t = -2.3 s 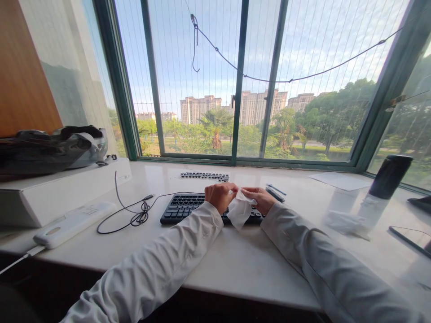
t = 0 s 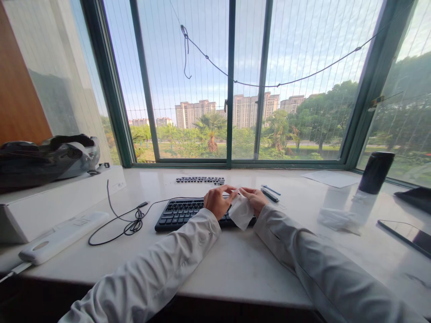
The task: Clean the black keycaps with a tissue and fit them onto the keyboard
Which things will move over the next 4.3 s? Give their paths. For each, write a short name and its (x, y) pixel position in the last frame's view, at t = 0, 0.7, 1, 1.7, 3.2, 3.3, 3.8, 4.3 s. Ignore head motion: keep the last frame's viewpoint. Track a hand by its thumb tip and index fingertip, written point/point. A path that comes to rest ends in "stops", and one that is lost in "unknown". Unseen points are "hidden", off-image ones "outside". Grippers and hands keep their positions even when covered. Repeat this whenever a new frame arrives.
white tissue: (241, 211) (245, 215) (243, 213) (244, 210) (250, 208) (250, 208) (250, 208) (238, 199)
left hand: (238, 192)/(236, 189) (238, 198)/(232, 196) (238, 193)/(235, 191) (238, 191)/(235, 188) (233, 194)/(234, 190) (234, 194)/(235, 190) (237, 194)/(236, 190) (231, 198)/(226, 195)
right hand: (238, 189)/(236, 189) (235, 191)/(235, 187) (237, 189)/(236, 186) (240, 187)/(241, 184) (235, 193)/(235, 194) (236, 192)/(235, 194) (238, 187)/(235, 192) (232, 201)/(232, 196)

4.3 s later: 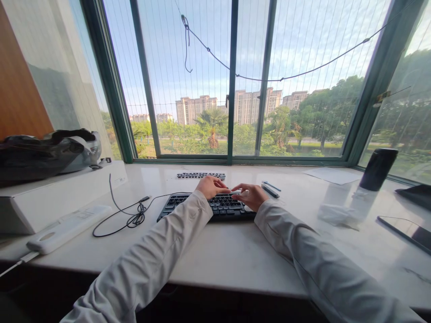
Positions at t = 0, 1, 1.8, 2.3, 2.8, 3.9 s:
black keycap: (229, 191) (223, 203) (223, 203) (223, 204) hidden hidden
left hand: (232, 193)/(226, 190) (224, 203)/(221, 201) (225, 203)/(222, 200) (225, 204)/(221, 201) (225, 208)/(221, 201) (214, 180)/(211, 180)
right hand: (233, 196)/(233, 192) (226, 203)/(225, 203) (226, 204)/(226, 203) (225, 204)/(225, 203) (225, 208)/(229, 212) (244, 190)/(243, 188)

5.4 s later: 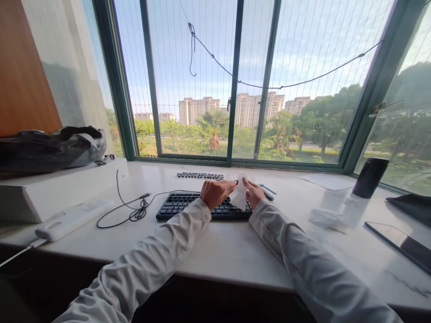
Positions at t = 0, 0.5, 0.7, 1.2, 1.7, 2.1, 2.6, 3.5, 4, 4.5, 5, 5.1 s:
white tissue: (239, 196) (227, 200) (225, 203) (227, 202) (226, 201) (227, 201) (228, 199) (228, 196) stops
black keycap: (237, 182) (231, 191) hidden hidden hidden hidden (231, 186) (231, 187) (230, 185) hidden hidden hidden
left hand: (234, 187)/(236, 184) (230, 190)/(230, 187) (228, 190)/(229, 185) (231, 190)/(229, 182) (230, 191)/(229, 183) (232, 193)/(230, 184) (232, 189)/(230, 178) (233, 190)/(231, 177) (232, 188)/(229, 176) (231, 191)/(230, 178) stops
right hand: (242, 177)/(237, 179) (231, 187)/(227, 185) (229, 191)/(226, 187) (231, 188)/(226, 189) (230, 190)/(226, 190) (230, 190)/(227, 191) (234, 186)/(232, 185) (234, 186)/(233, 182) (234, 185)/(233, 181) (231, 189)/(231, 186) stops

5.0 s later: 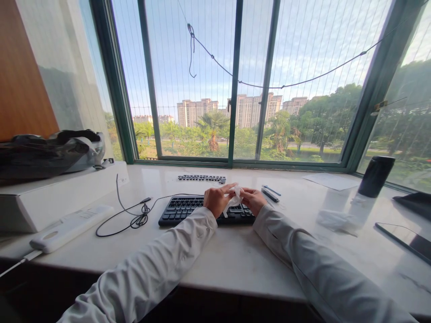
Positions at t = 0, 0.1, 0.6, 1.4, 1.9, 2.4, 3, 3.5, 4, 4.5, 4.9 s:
white tissue: (234, 197) (234, 197) (236, 195) (234, 196) (232, 192) (235, 192) (237, 191) (239, 196) (240, 206) (244, 209) (245, 206)
left hand: (236, 193)/(235, 183) (236, 193)/(236, 183) (236, 194)/(234, 183) (240, 192)/(234, 182) (236, 187)/(231, 179) (241, 192)/(231, 179) (241, 193)/(234, 180) (235, 190)/(230, 176) (237, 196)/(237, 178) (235, 194)/(236, 176) (234, 195)/(235, 173)
right hand: (237, 190)/(236, 190) (237, 190)/(236, 189) (239, 188)/(241, 185) (239, 187)/(239, 182) (237, 189)/(235, 181) (239, 188)/(239, 182) (239, 189)/(238, 183) (243, 191)/(242, 183) (238, 194)/(230, 193) (244, 190)/(237, 194) (236, 192)/(236, 191)

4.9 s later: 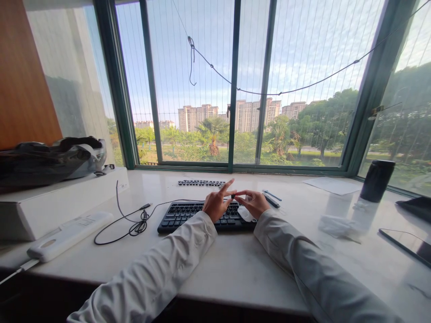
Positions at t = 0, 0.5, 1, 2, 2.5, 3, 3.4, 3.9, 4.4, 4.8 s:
white tissue: (245, 213) (245, 213) (245, 210) (245, 204) (244, 201) (243, 201) (240, 204) hidden hidden hidden
black keycap: (233, 196) (234, 195) (233, 196) (233, 197) (236, 199) (236, 200) (231, 203) (229, 209) stops
left hand: (234, 201)/(235, 178) (234, 199)/(232, 177) (233, 198)/(235, 192) (233, 199)/(233, 195) (238, 197)/(235, 190) (238, 199)/(234, 194) (235, 205)/(232, 204) (230, 211)/(230, 209) (228, 212)/(227, 210) (228, 213)/(227, 211)
right hand: (235, 197)/(236, 196) (235, 197)/(236, 198) (235, 199)/(236, 195) (235, 197)/(237, 197) (234, 200)/(238, 197) (234, 202)/(236, 198) (234, 205)/(233, 201) (230, 209)/(231, 210) stops

